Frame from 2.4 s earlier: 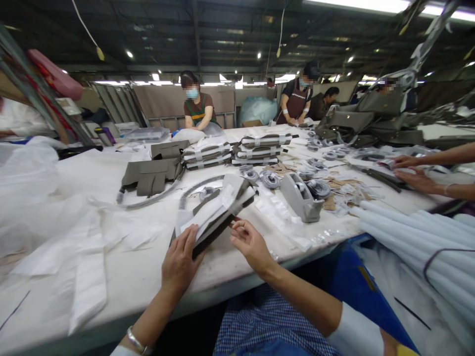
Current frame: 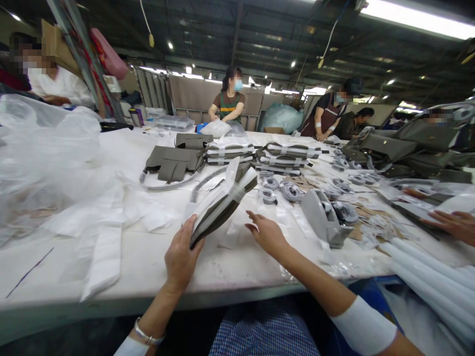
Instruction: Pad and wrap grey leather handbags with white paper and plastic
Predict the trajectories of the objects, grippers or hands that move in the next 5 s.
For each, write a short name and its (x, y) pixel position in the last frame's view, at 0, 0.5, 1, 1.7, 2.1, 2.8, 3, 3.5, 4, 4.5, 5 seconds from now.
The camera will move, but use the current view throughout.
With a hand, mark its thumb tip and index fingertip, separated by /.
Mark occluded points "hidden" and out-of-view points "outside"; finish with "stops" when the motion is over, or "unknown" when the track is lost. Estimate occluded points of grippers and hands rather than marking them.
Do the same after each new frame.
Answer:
grey leather handbag with white padding: (222, 204) (224, 206) (224, 201) (250, 239) (241, 242) (249, 240) stops
translucent white wrapping strip: (232, 232) (232, 232) (228, 255) (222, 235) (219, 224) (224, 235) (226, 242) (226, 251) (228, 257) (229, 275) (228, 265)
left hand: (200, 234)/(193, 215) (201, 236)/(196, 217) (200, 232)/(196, 213) (227, 264)/(240, 253) (227, 268)/(241, 257) (228, 269)/(240, 255) (228, 270)/(232, 254) (222, 263)/(231, 250) (221, 264)/(235, 251) stops
right hand: (245, 228)/(243, 213) (245, 267)/(230, 260) (218, 246)/(217, 226) (252, 245)/(245, 242) (221, 211)/(226, 211) (228, 243)/(223, 246) (234, 251)/(225, 252) (240, 281)/(229, 279) (226, 293)/(214, 292) (234, 315)/(227, 317) (238, 275)/(229, 274)

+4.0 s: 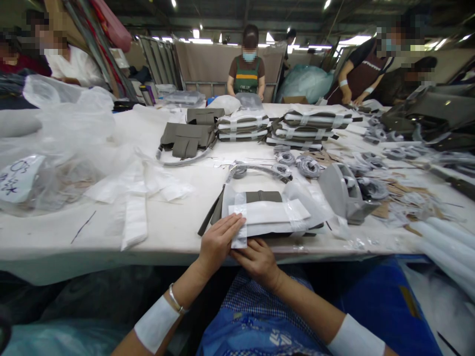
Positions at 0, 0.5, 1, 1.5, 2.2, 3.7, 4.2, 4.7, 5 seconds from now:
translucent white wrapping strip: (239, 225) (240, 240) (239, 231) (240, 233) (239, 244) (239, 256) (241, 247) (242, 238) (247, 223)
left hand: (232, 230)/(245, 220) (234, 231)/(247, 219) (233, 230)/(246, 219) (235, 240)/(245, 221) (240, 236)/(244, 219) (228, 234)/(244, 219) (227, 236)/(245, 224) unknown
right hand: (237, 255)/(226, 253) (244, 272)/(237, 273) (248, 240)/(239, 239) (250, 240)/(241, 241) (249, 252)/(239, 251) (243, 260)/(235, 261) unknown

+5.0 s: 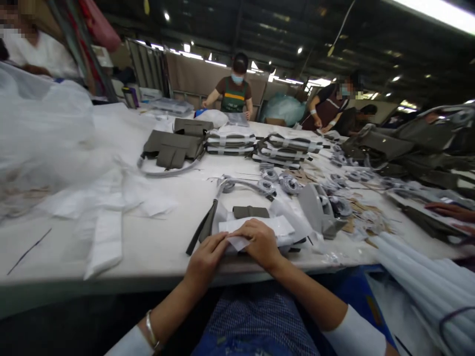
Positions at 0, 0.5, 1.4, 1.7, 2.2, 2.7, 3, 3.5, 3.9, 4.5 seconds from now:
translucent white wrapping strip: (237, 240) (234, 235) (230, 239) (231, 238) (231, 238) (232, 238) (229, 237) (230, 241) (231, 239) (228, 237)
right hand: (237, 235)/(231, 236) (232, 224)/(233, 224) (331, 201)/(332, 208) (334, 197)/(334, 201) (348, 234)/(345, 236) (361, 244)/(354, 240) (306, 242)/(301, 241) (234, 230)/(235, 230) (231, 227)/(230, 226) (229, 221)/(230, 212)

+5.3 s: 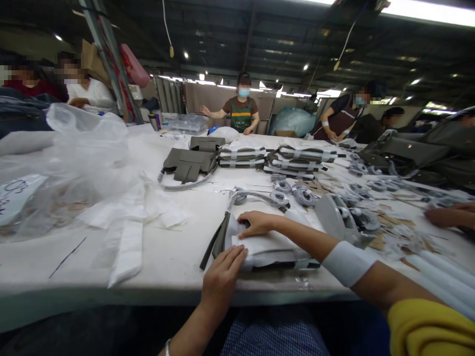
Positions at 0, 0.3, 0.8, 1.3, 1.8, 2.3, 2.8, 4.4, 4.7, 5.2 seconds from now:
grey leather handbag with white padding: (263, 244) (262, 244) (266, 242) (256, 227) (256, 226) (264, 224) (261, 237) (286, 222) (281, 213) (279, 199)
translucent white wrapping strip: (242, 252) (242, 252) (242, 251) (235, 240) (241, 238) (249, 236) hidden hidden hidden hidden
coiled grey strap in plastic: (305, 196) (305, 196) (305, 196) (305, 196) (304, 195) (313, 181) (252, 200) (263, 181) (252, 186) (252, 184)
left hand: (231, 264)/(247, 250) (231, 266)/(249, 250) (227, 228)/(225, 221) (211, 215)/(217, 200) (200, 198)/(218, 199) (235, 170)/(247, 186) (261, 198)/(256, 196) (285, 158)/(263, 161) (252, 166)/(241, 162) (245, 175)/(240, 167)
right hand: (239, 240)/(238, 225) (237, 228)/(240, 226) (299, 225)/(303, 217) (298, 210)/(291, 192) (281, 201)/(278, 197) (330, 185)/(314, 187) (261, 222)/(254, 210) (364, 204)/(356, 202) (323, 186)/(325, 186) (316, 183)/(320, 186)

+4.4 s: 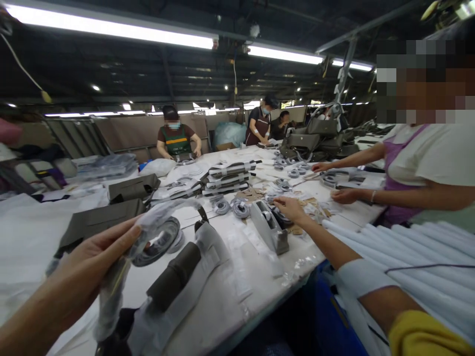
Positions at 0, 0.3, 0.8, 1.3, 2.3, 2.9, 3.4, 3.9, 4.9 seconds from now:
grey leather handbag with white padding: (174, 289) (180, 270) (183, 249) (162, 290) (145, 334) (134, 335) (121, 351) (132, 336) (141, 329)
coiled grey strap in plastic: (157, 240) (145, 245) (150, 233) (140, 242) (139, 256) (133, 269) (113, 281) (123, 280) (125, 274)
brown cardboard tag: hidden (249, 193) (246, 192) (207, 211) hidden (124, 289) (116, 294) (126, 285) (122, 296)
left hand: (145, 226)/(149, 220) (123, 239)/(125, 229) (127, 247)/(131, 232) (130, 230)/(144, 223) (138, 242)/(153, 239) (122, 257)/(121, 227) (121, 261)/(118, 240) (115, 264)/(129, 249) (126, 270)/(131, 244)
right hand: (275, 203)/(272, 202) (251, 194)/(253, 194) (247, 193)/(250, 195) (216, 219)/(216, 226) (138, 254)/(135, 263) (132, 255)/(132, 258) (125, 271)/(119, 265) (136, 258)/(139, 256) (131, 264)/(123, 269)

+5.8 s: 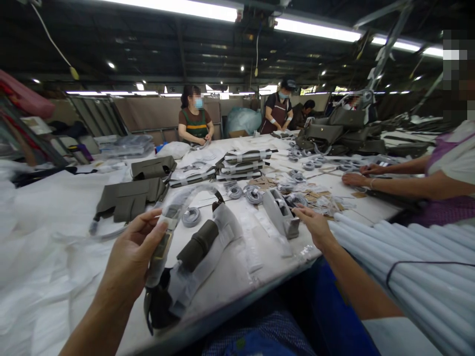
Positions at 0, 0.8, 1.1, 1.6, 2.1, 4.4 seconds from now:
grey leather handbag with white padding: (197, 259) (190, 262) (178, 275) (177, 275) (184, 270) hidden
coiled grey strap in plastic: (165, 225) (165, 230) (171, 213) (171, 214) (177, 213) hidden
left hand: (169, 221)/(162, 212) (173, 223)/(168, 212) (177, 228)/(170, 215) (173, 230)/(170, 218) (178, 228)/(174, 219) unknown
right hand: (294, 208)/(291, 211) (249, 231)/(247, 230) (182, 231)/(186, 236) (178, 227)/(188, 236) (191, 228)/(189, 220) (317, 161)/(317, 166)

